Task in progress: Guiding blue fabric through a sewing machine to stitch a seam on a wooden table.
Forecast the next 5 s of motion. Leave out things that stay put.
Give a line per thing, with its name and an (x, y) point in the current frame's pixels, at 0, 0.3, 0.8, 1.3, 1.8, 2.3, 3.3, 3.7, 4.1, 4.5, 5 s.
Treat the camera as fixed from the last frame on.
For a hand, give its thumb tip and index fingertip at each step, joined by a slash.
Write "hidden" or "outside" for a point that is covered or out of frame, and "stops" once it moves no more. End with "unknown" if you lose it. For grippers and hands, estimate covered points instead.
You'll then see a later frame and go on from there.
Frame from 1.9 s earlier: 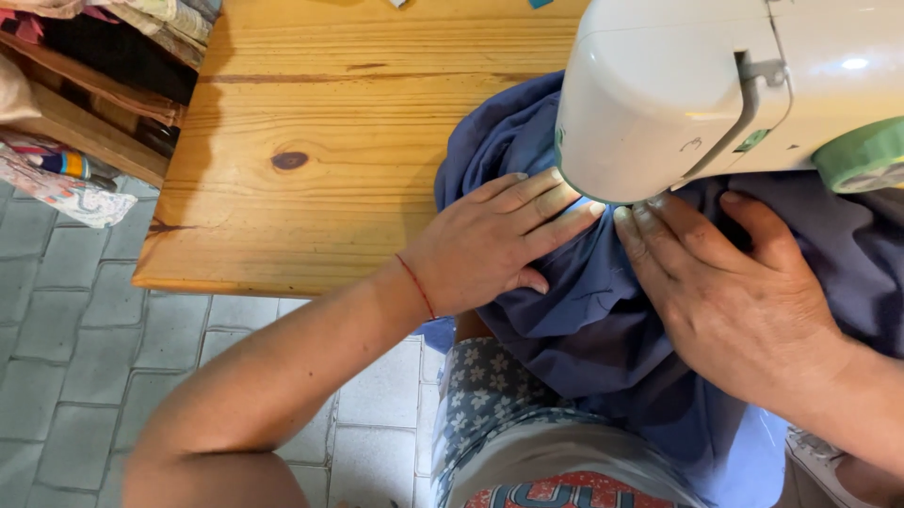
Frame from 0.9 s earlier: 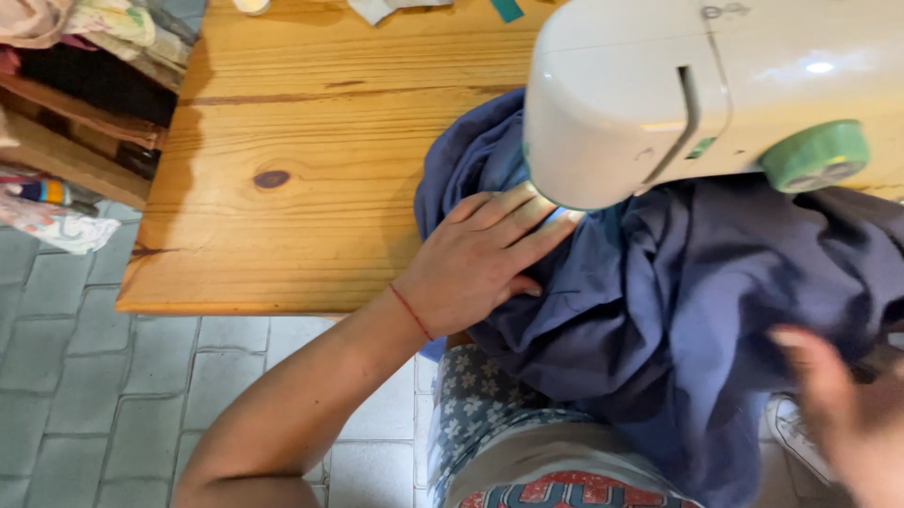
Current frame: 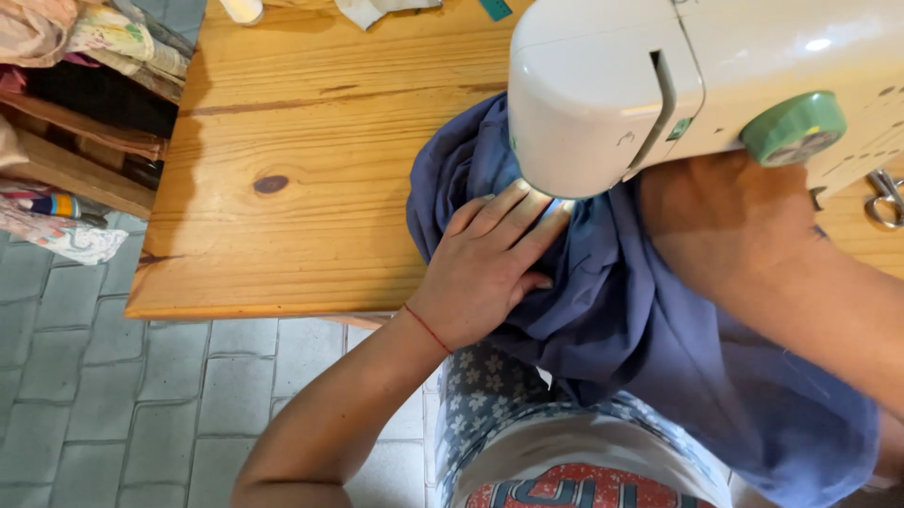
blue fabric garment: (624, 286) (607, 278) (609, 280) (626, 284) (618, 278) (619, 279) (637, 287) (641, 288) (634, 294) (632, 283) (632, 279)
left hand: (545, 280)/(566, 208) (547, 280)/(569, 210) (556, 274)/(567, 206) (561, 273)/(571, 208) (561, 269)/(567, 208) (558, 268)/(567, 208) (557, 272)/(568, 206) (566, 267)/(569, 208) (568, 266)/(571, 208) (572, 268)/(575, 202) (561, 267)/(572, 203)
right hand: (692, 183)/(680, 180) (650, 283)/(628, 198) (654, 236)/(628, 188) (666, 239)/(643, 170) (676, 184)/(653, 152) (682, 193)/(657, 165) (658, 206)/(615, 173) (668, 195)/(645, 163) (670, 189)/(654, 151) (655, 188)/(633, 154) (680, 162)/(640, 145)

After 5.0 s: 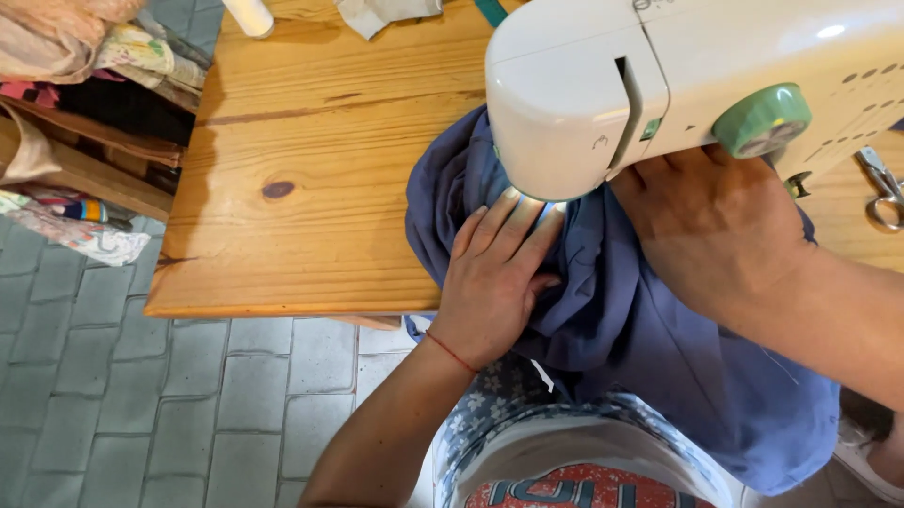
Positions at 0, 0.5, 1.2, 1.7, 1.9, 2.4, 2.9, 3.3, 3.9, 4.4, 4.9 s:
blue fabric garment: (616, 288) (618, 286) (618, 288) (618, 287) (618, 286) (617, 287) (620, 288) (621, 291) (599, 295) (606, 286) (597, 294)
left hand: (551, 275)/(558, 212) (553, 274)/(559, 211) (561, 274)/(560, 208) (561, 273)/(560, 207) (562, 272)/(561, 208) (562, 272)/(560, 208) (561, 273)/(562, 208) (552, 272)/(563, 211) (548, 262)/(553, 212) (538, 264)/(555, 223) (512, 229)/(538, 219)
right hand: (661, 174)/(623, 156) (669, 187)/(634, 151) (659, 185)/(648, 183) (651, 190)/(634, 185) (641, 191)/(621, 182) (656, 194)/(629, 174) (652, 198)/(619, 167) (644, 191)/(614, 151) (617, 284)/(567, 223) (649, 271)/(604, 228) (627, 279)/(555, 237)

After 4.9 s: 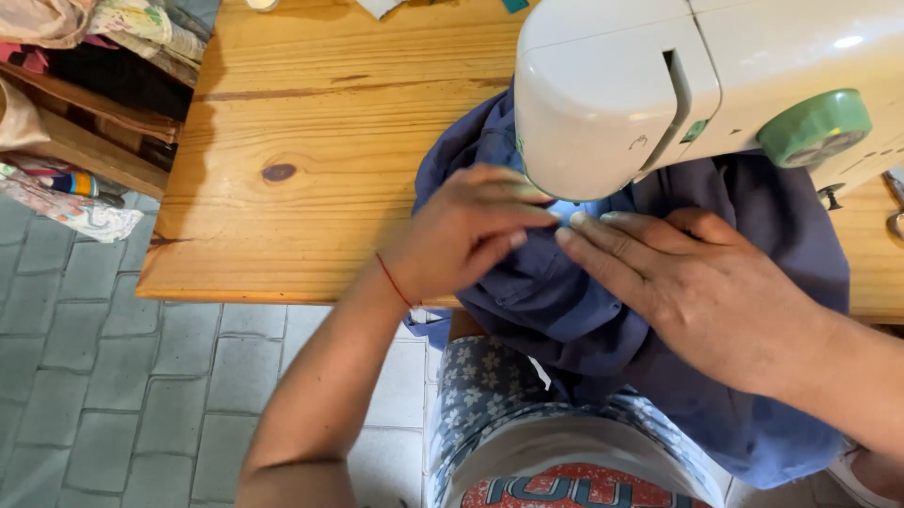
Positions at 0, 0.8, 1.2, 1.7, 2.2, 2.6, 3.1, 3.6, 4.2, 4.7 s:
left hand: (524, 228)/(552, 218) (557, 136)/(546, 135) (545, 123)/(528, 125) (542, 136)/(522, 143) (545, 137)/(529, 146) (547, 133)/(533, 144) (545, 132)/(530, 143) (540, 131)/(534, 139) (543, 120)/(546, 123) (541, 122)/(561, 105)
right hand: (640, 285)/(568, 238) (644, 283)/(570, 232) (647, 281)/(571, 234) (643, 281)/(570, 232) (641, 284)/(567, 233) (640, 278)/(569, 231) (638, 274)/(570, 229) (655, 263)/(570, 223) (685, 260)/(581, 218) (690, 251)/(581, 215)

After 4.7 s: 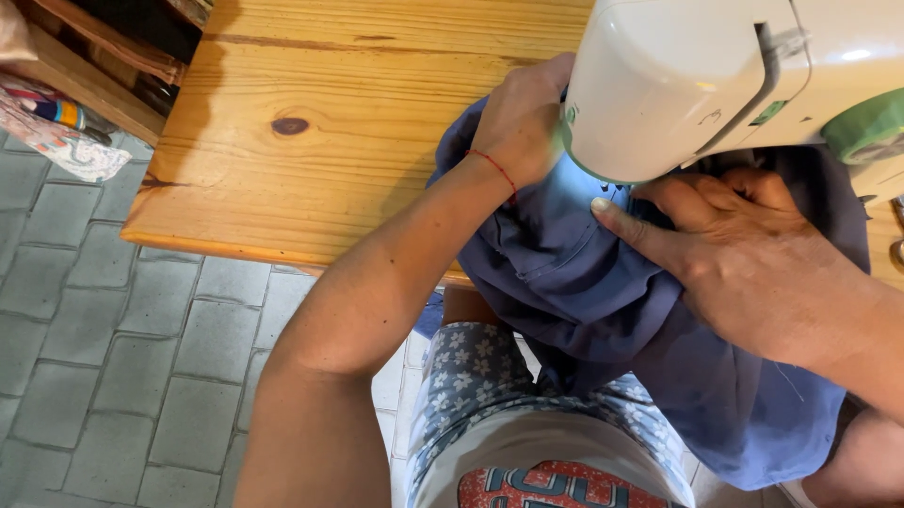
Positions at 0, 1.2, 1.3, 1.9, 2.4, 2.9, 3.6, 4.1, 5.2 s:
blue fabric garment: (643, 285) (643, 279) (642, 279) (645, 281) (658, 263) (683, 254) (674, 231) (684, 227) (629, 272)
left hand: (581, 105)/(601, 91) (569, 109)/(585, 98) (562, 110)/(581, 98) (552, 101)/(568, 96) (562, 133)/(584, 107) (591, 203)/(576, 177) (564, 122)/(581, 131) (592, 116)/(612, 110) (588, 125)/(610, 89)
right hand: (712, 253)/(608, 205) (702, 250)/(605, 200) (701, 249)/(606, 199) (697, 255)/(600, 210) (650, 393)/(577, 356) (778, 414)/(722, 342) (635, 285)/(582, 238) (635, 283)/(581, 230) (636, 308)/(628, 205)

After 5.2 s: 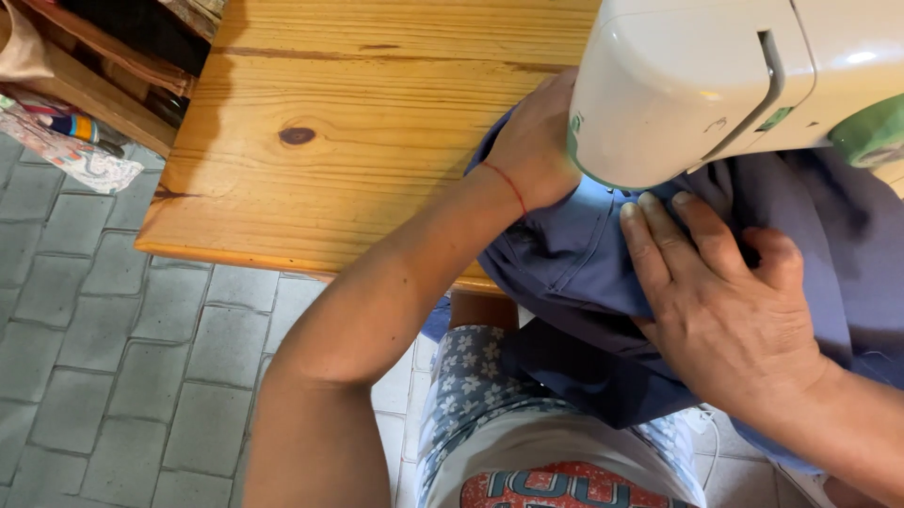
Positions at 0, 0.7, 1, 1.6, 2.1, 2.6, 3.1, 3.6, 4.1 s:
blue fabric garment: (636, 275) (649, 272) (648, 270) (653, 266) (659, 262) (635, 271) (675, 235) (682, 222) (691, 227)
left hand: (592, 129)/(613, 93) (578, 241)/(604, 214) (563, 240)/(599, 214) (558, 248)/(602, 212) (566, 251)/(611, 205) (582, 254)/(618, 203) (586, 251)/(619, 204) (589, 125)/(610, 116) (587, 104)/(575, 107)
right hand: (643, 311)/(633, 209) (658, 299)/(651, 191) (676, 311)/(649, 183) (642, 300)/(670, 170) (643, 295)/(678, 173) (634, 310)/(636, 212) (632, 272)/(612, 259) (630, 281)/(611, 274) (638, 279)/(612, 261)

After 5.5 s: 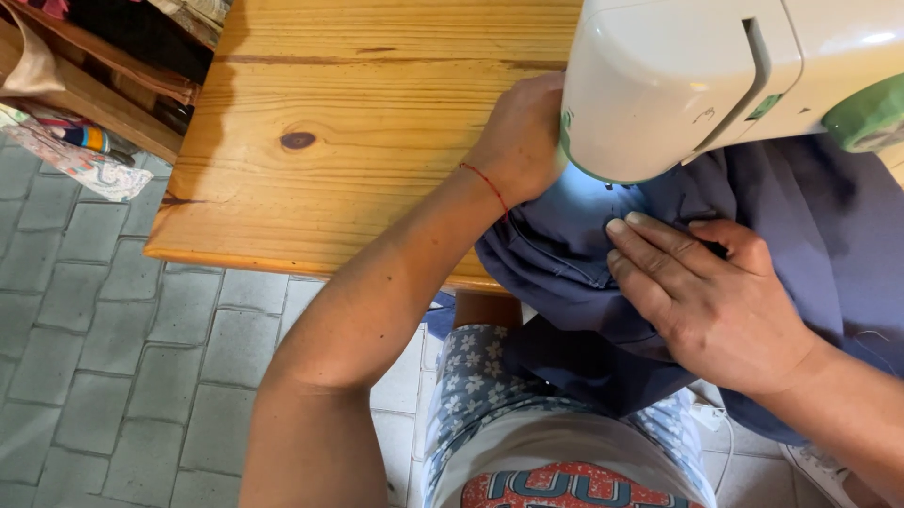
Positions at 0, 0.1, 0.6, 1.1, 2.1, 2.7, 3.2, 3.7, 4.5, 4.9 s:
blue fabric garment: (685, 219) (685, 219) (682, 213) (684, 209) (690, 257) (687, 251) (652, 288) (656, 280) (656, 281) (651, 287)
left hand: (593, 118)/(603, 121) (592, 120)/(601, 122) (587, 118)/(592, 124) (584, 135)/(590, 112) (571, 242)/(602, 207) (588, 260)/(618, 211) (592, 262)/(621, 222) (603, 258)/(625, 232) (598, 116)/(630, 65) (569, 116)/(568, 122)
right hand: (649, 274)/(614, 255) (648, 274)/(614, 256) (647, 270)/(618, 252) (633, 296)/(632, 229) (688, 346)/(613, 315) (668, 375)/(665, 314) (675, 242)/(636, 185) (670, 247)/(637, 206) (677, 253)/(626, 212) (683, 276)/(628, 226)

